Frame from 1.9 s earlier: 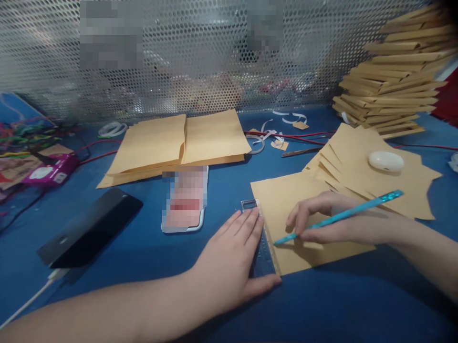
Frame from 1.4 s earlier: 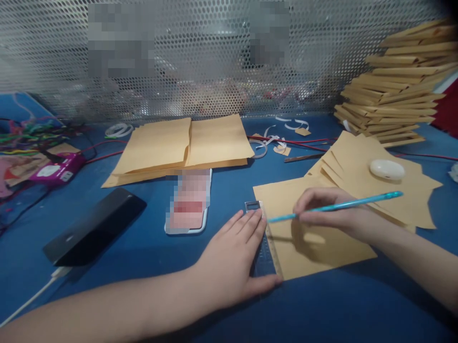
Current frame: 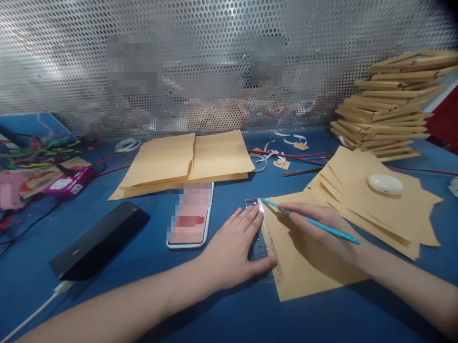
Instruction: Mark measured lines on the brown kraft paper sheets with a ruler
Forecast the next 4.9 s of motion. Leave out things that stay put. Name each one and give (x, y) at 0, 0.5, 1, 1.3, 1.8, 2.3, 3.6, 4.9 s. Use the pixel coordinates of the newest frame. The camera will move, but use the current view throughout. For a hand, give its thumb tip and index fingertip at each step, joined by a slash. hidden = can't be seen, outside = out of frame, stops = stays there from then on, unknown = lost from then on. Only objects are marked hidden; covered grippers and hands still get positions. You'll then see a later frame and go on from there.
blue pencil: (310, 221) (309, 221) (311, 222) (337, 226) (334, 210) (340, 224) (338, 227) (345, 233)
clear plastic ruler: hidden hidden (263, 239) (263, 239) (263, 241) hidden (268, 256) (268, 254)
right hand: (291, 214)/(277, 208) (289, 214)/(276, 209) (291, 215)/(277, 210) (308, 229)/(294, 226) (308, 213)/(302, 215) (296, 229)/(305, 230) (295, 232)/(303, 231) (300, 240)/(309, 239)

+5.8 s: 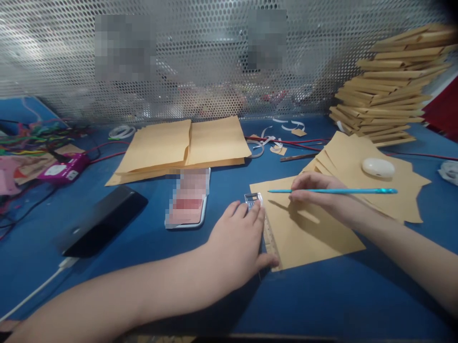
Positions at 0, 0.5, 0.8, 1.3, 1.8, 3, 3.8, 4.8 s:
blue pencil: (333, 191) (315, 198) (309, 197) (308, 198) (307, 199) (306, 202) (346, 211) (329, 198)
clear plastic ruler: (263, 232) (264, 220) (264, 220) (264, 219) (264, 218) (263, 219) (264, 219) (271, 243)
left hand: (282, 262)/(266, 208) (280, 240)/(265, 195) (279, 241)/(265, 196) (279, 239)/(265, 195) (278, 239)/(264, 195) (278, 238)/(265, 195) (278, 239)/(265, 195) (294, 284)/(272, 221)
right hand: (291, 194)/(292, 193) (291, 192)/(284, 188) (288, 193)/(279, 191) (288, 196)/(279, 191) (288, 197)/(276, 191) (287, 200)/(276, 194) (317, 221)/(306, 221) (298, 206)/(300, 206)

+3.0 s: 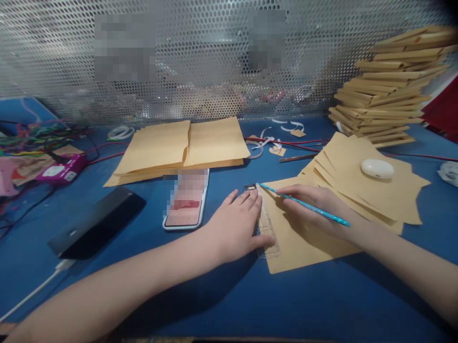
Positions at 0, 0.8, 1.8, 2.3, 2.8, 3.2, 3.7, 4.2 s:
blue pencil: (304, 204) (345, 213) (328, 200) (329, 200) (330, 201) (330, 202) (329, 202) (334, 208)
clear plastic ruler: (262, 220) (262, 221) (270, 245) stops
left hand: (276, 240)/(264, 196) (276, 241)/(264, 196) (292, 286)/(271, 222) (296, 286)/(272, 222) (293, 287)/(272, 222) (292, 288)/(272, 221) unknown
right hand: (285, 202)/(275, 195) (316, 223)/(304, 223) (296, 207)/(299, 208) (296, 209)/(298, 209) (297, 210)/(300, 210) (297, 210)/(299, 209) (297, 209)/(298, 209) (305, 224)/(306, 220)

